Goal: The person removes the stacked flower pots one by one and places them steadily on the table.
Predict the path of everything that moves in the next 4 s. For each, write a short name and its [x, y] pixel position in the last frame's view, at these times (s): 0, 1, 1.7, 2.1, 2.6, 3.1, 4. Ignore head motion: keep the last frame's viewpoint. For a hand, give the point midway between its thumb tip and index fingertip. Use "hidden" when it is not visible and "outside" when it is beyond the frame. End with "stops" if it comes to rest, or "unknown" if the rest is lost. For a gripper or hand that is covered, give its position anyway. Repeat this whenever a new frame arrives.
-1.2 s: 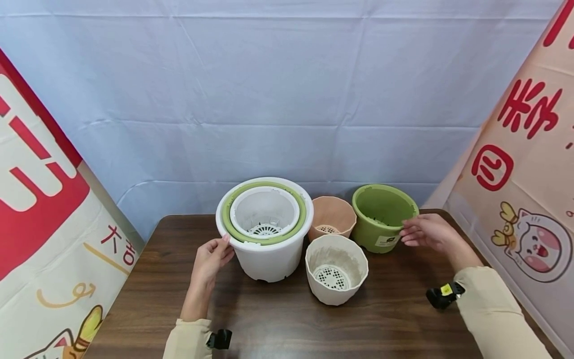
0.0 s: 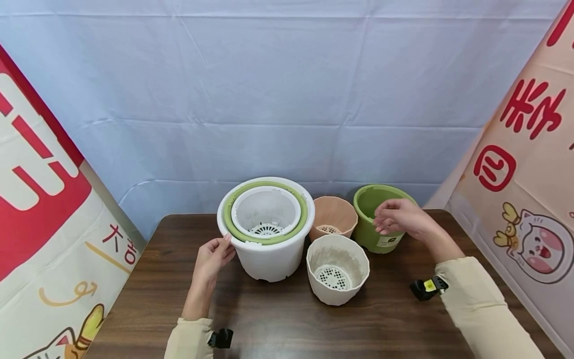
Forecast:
right hand: [382, 214] [353, 210] [338, 209] [329, 208] [318, 206] [314, 205] [308, 203]

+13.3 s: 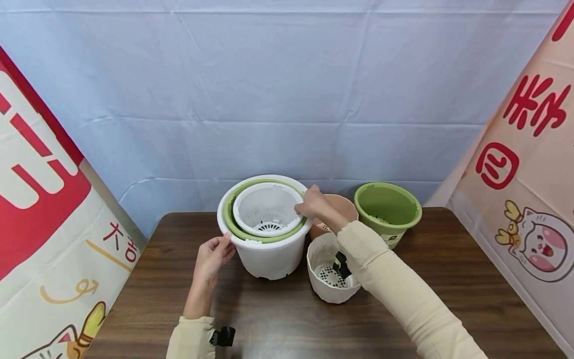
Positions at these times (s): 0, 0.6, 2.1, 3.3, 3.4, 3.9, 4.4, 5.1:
small white plastic flower pot: [268, 209] [270, 208] [272, 204] [272, 203] [272, 202] stops
right hand: [310, 208] [312, 206] [313, 204] [315, 202] [315, 202] [314, 199] [312, 197] [312, 193]

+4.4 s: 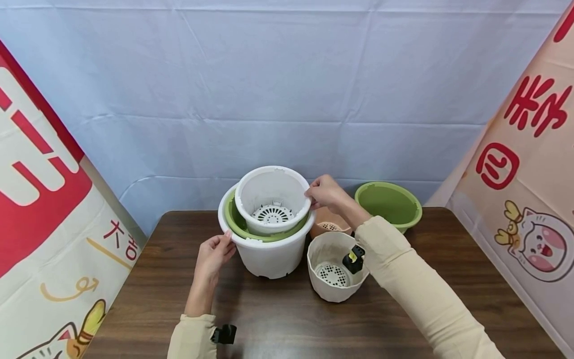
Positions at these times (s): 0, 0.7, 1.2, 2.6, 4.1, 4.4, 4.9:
small white plastic flower pot: [274, 199] [274, 197] [275, 192] [295, 173] [333, 178] [342, 180] [357, 185]
right hand: [312, 196] [313, 192] [316, 186] [340, 169] [381, 174] [389, 177] [406, 182]

